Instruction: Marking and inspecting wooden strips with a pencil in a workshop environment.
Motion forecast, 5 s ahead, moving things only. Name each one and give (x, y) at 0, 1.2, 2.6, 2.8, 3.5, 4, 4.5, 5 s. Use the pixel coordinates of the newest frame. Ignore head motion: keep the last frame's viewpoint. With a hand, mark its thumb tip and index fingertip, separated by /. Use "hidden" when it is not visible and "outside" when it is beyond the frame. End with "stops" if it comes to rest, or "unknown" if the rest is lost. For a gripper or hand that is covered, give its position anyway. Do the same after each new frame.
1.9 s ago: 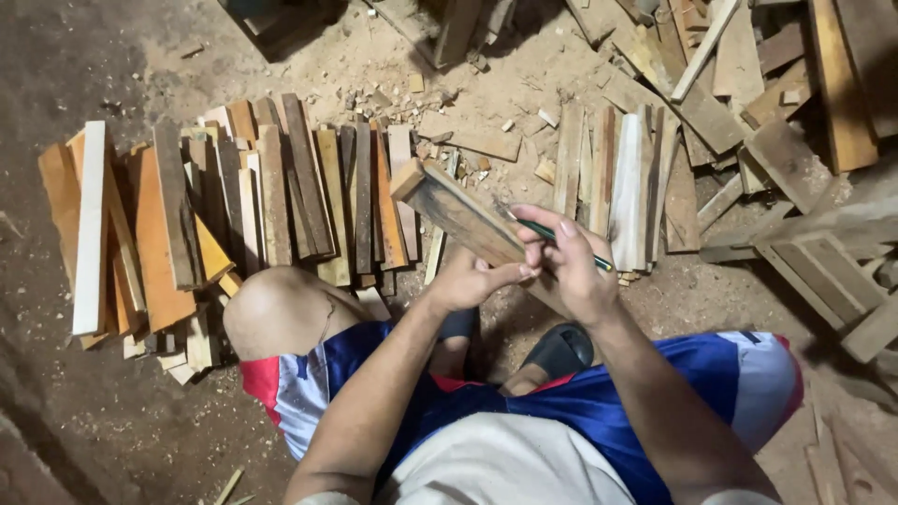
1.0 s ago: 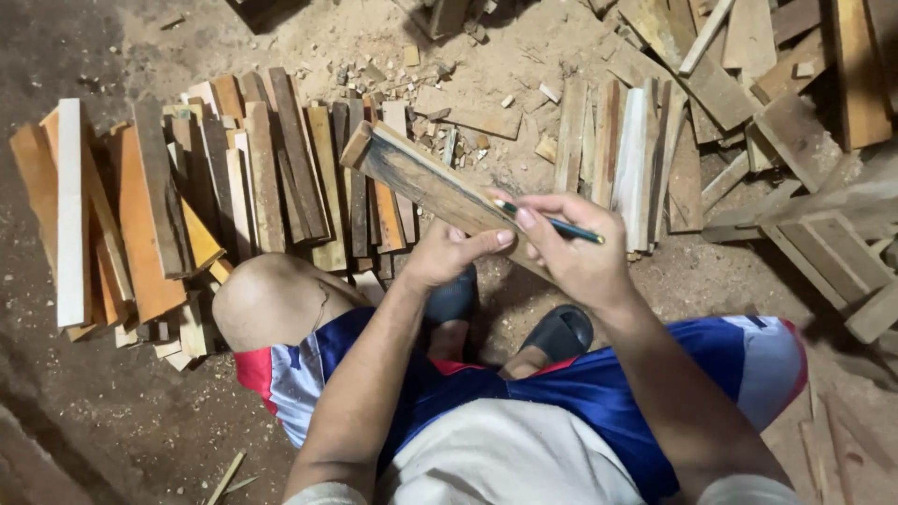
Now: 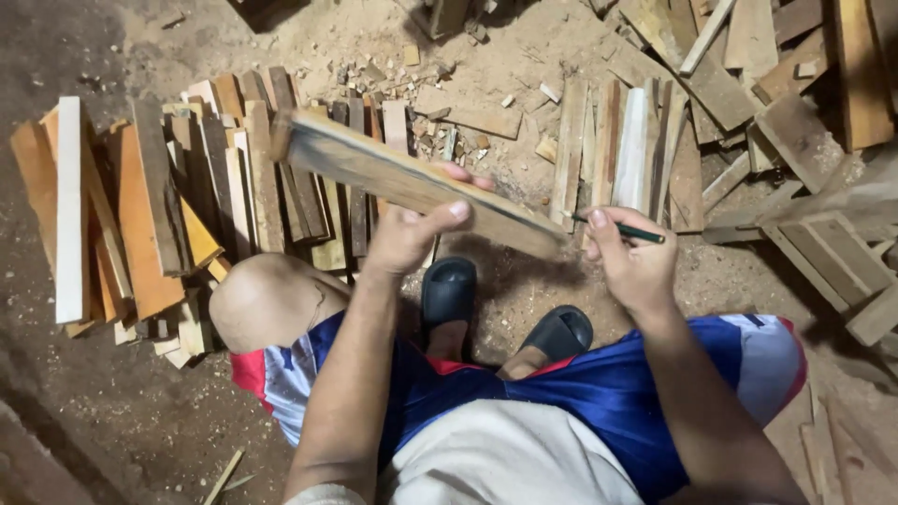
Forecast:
green pencil: (617, 229) (562, 223) (612, 203) (621, 191) (454, 219) (429, 226) (448, 212) (549, 191)
dark-stained wooden template with end block: (418, 188) (450, 185) (567, 179) (553, 175) (389, 158) (362, 180) (387, 144) (515, 106)
pale tan wooden strip: (421, 167) (452, 159) (640, 144) (653, 161) stops
light brown wooden strip with whitish edge: (264, 177) (264, 177) (264, 177) (264, 177) (264, 177) (264, 177) (330, 165) (439, 95)
left hand: (467, 206)/(461, 170) (503, 214)/(496, 170) (568, 189)/(563, 176) (556, 189)/(554, 177) (399, 180)/(393, 168) (281, 222)/(274, 219) (343, 213)/(347, 215) (496, 196)/(485, 163)
right hand: (595, 210)/(585, 212) (536, 212)/(529, 196) (596, 200)/(617, 192) (603, 186)/(623, 180) (425, 235)/(437, 200) (393, 247)/(405, 213) (412, 223)/(426, 195) (511, 191)/(525, 170)

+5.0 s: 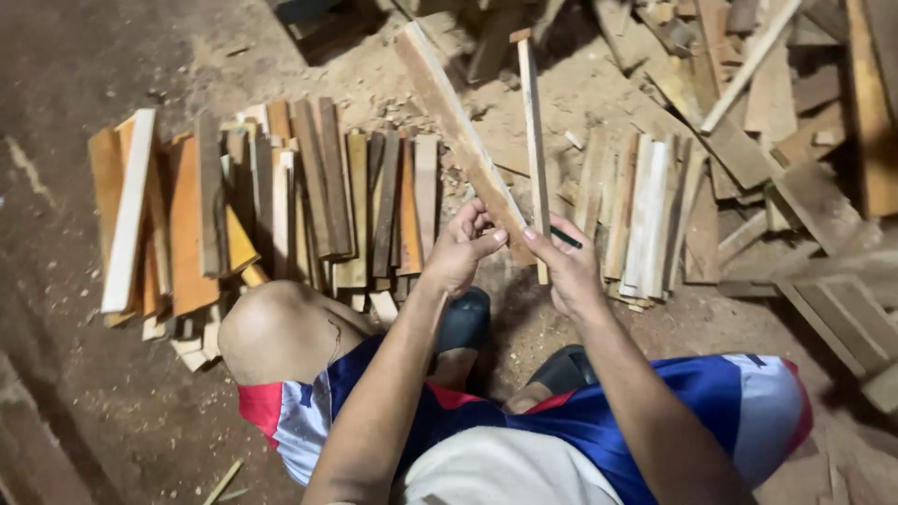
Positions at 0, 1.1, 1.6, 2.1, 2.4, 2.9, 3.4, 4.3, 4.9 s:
green pencil: (561, 236) (594, 263) (569, 264) (562, 270) (609, 259) (567, 227) (568, 202) (629, 284) (577, 246)
dark-stained wooden template with end block: (533, 154) (550, 175) (492, 202) (483, 213) (496, 224) (518, 248) (535, 264) (462, 201) (508, 240)
light brown wooden strip with whitish edge: (463, 140) (490, 203) (492, 202) (493, 201) (507, 208) (511, 202) (519, 190) (473, 189) (510, 210)
left hand: (509, 237)/(501, 205) (512, 220)/(511, 192) (529, 241)/(525, 208) (525, 240)/(520, 209) (531, 246)/(528, 213) (547, 286)/(546, 260) (567, 309)/(569, 284) (494, 225)/(487, 186) (547, 269)/(547, 240)
right hand: (524, 233)/(539, 214) (550, 263)/(578, 229) (531, 278)/(548, 238) (534, 282)/(546, 250) (598, 248)/(600, 218) (549, 203)/(529, 219) (549, 180)/(534, 181) (613, 265)/(596, 265) (557, 224)/(540, 250)

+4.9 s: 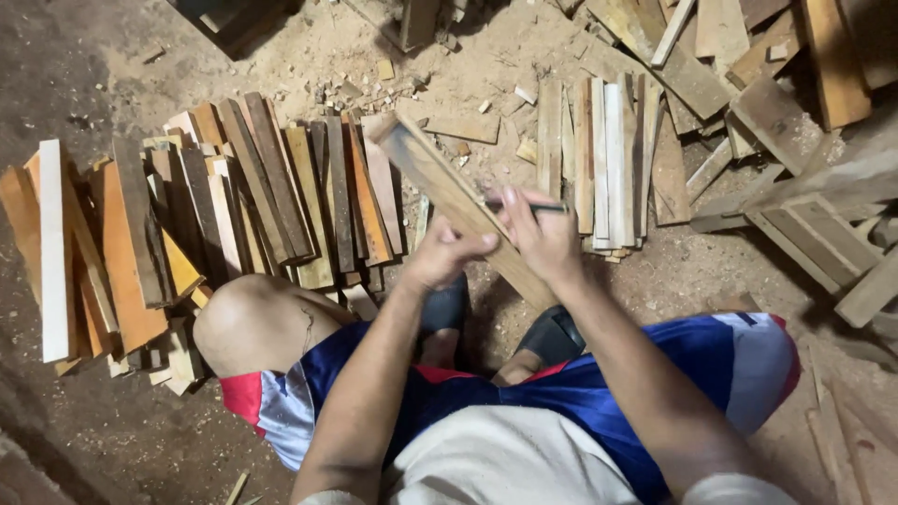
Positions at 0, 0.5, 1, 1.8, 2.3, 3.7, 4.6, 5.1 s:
green pencil: (530, 206) (535, 232) (534, 232) (610, 207) (604, 178) (427, 242) (519, 220) (523, 218)
dark-stained wooden template with end block: (463, 210) (446, 194) (471, 187) (553, 182) (523, 186) (363, 198) (443, 152) (454, 155)
light brown wooden strip with whitish edge: (460, 180) (455, 177) (495, 185) (602, 142) (611, 156) stops
yellowish olive wooden strip: (255, 180) (255, 180) (255, 180) (255, 180) (255, 180) (269, 181) (372, 193) (388, 201)
left hand: (506, 234)/(504, 205) (487, 207)/(483, 176) (478, 182)/(482, 191) (553, 185)/(549, 173) (519, 188)/(516, 179) (318, 235)/(309, 238) (410, 207)/(396, 174) (430, 209)/(422, 185)
right hand: (506, 186)/(495, 216) (517, 220)/(510, 212) (508, 222)/(516, 212) (589, 195)/(611, 185) (593, 167)/(607, 158) (390, 263)/(402, 229) (475, 240)/(491, 190) (490, 237)/(501, 191)

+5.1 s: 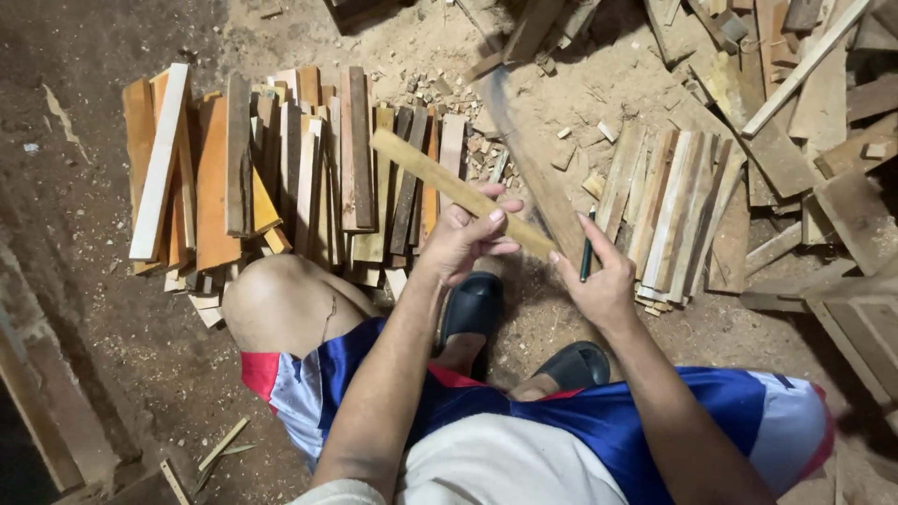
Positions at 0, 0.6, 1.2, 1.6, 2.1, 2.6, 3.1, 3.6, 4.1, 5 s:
green pencil: (586, 245) (561, 263) (569, 264) (564, 232) (596, 257) (613, 281) (603, 265) (628, 264) (618, 278) (667, 278)
dark-stained wooden template with end block: (536, 168) (479, 215) (481, 213) (523, 257) (512, 242) (465, 213) (511, 238) (505, 227) (530, 219) (624, 247)
yellowish olive wooden strip: (464, 195) (483, 198) (489, 196) (518, 208) (522, 215) (483, 195) (524, 211) (520, 201) (573, 190) (693, 210)
left hand: (503, 213)/(498, 188) (531, 241)/(528, 214) (535, 245)/(530, 216) (564, 310)/(569, 277) (552, 291)/(559, 261) (516, 243)/(513, 208) (565, 295)/(566, 259) (555, 266)/(557, 223) (552, 237)/(538, 219) (627, 260)/(625, 243)
right hand: (548, 255)/(573, 214) (534, 275)/(545, 244) (546, 269)/(558, 237) (554, 207)/(532, 200) (570, 229)/(550, 228) (587, 262)/(571, 262) (576, 230)/(557, 225) (599, 234)/(573, 238) (599, 256)/(594, 251) (658, 264)/(682, 261)

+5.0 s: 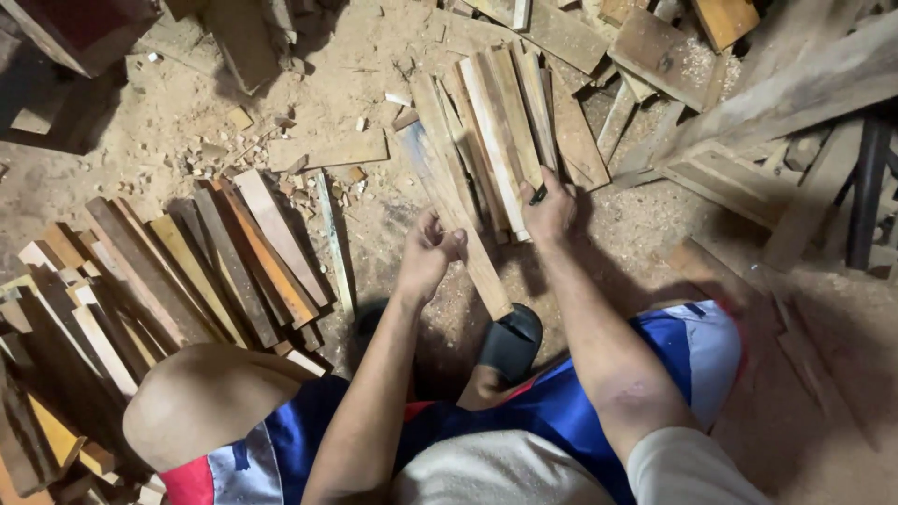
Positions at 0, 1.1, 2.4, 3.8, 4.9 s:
green pencil: (537, 195) (346, 298) (354, 268) (364, 286) (364, 287)
dark-stained wooden template with end block: (455, 217) (259, 271) (275, 224) (245, 260) (218, 300)
yellowish olive wooden strip: (515, 123) (506, 141) stops
brown wooden strip with yellow edge: (152, 274) (152, 274) (194, 236) (226, 281) (201, 276)
left hand: (463, 230)/(455, 211) (253, 278)/(251, 279) (330, 302)/(292, 259) (333, 297)/(325, 254) (305, 308)/(280, 268)
right hand: (523, 187)/(542, 170) (320, 320)/(322, 279) (312, 287)/(323, 243) (337, 300)/(318, 266) (347, 303)/(331, 279)

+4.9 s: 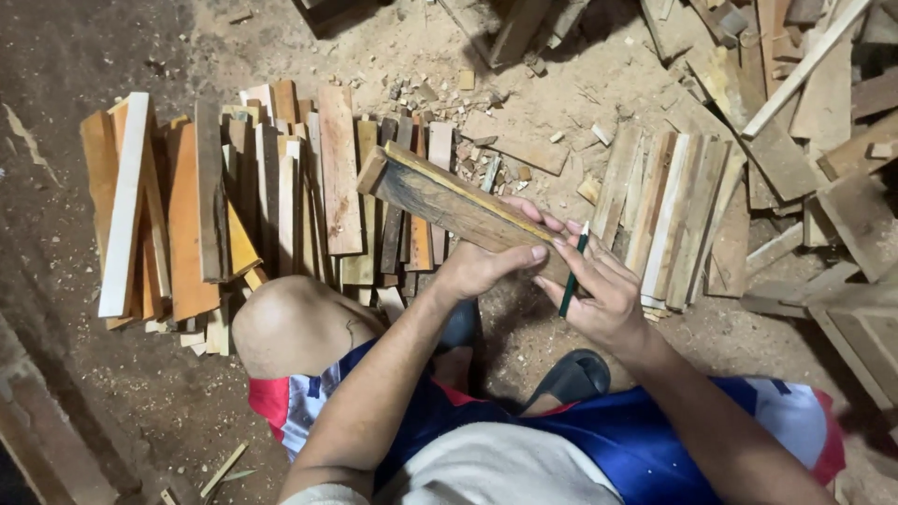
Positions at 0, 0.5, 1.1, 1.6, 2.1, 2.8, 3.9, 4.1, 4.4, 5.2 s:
green pencil: (574, 271) (553, 232) (556, 228) (594, 270) (621, 275) (560, 221) (649, 277) (657, 276) (673, 262) (686, 256)
dark-stained wooden template with end block: (463, 217) (501, 251) (486, 230) (453, 226) (461, 224) (513, 254) (571, 224) (596, 212) (616, 227) (600, 220)
brown wooden strip with yellow edge: (470, 192) (488, 205) (485, 196) (462, 200) (467, 196) (495, 192) (608, 185) (644, 196) (680, 192) (709, 192)
left hand: (551, 259)/(542, 219) (555, 296)/(553, 270) (546, 294)/(552, 270) (515, 264)/(511, 222) (519, 256)/(511, 213) (561, 318)/(568, 284) (594, 238)/(576, 206) (612, 239)/(603, 216) (624, 247)/(621, 224) (607, 245)/(605, 226)
right hand: (543, 276)/(556, 250) (530, 208)/(506, 201) (515, 202)/(494, 210) (557, 251)/(539, 251) (586, 261)/(572, 271) (526, 197)/(502, 191) (632, 246)/(619, 239) (635, 252)/(632, 246) (661, 242)/(675, 240) (674, 237)/(701, 234)

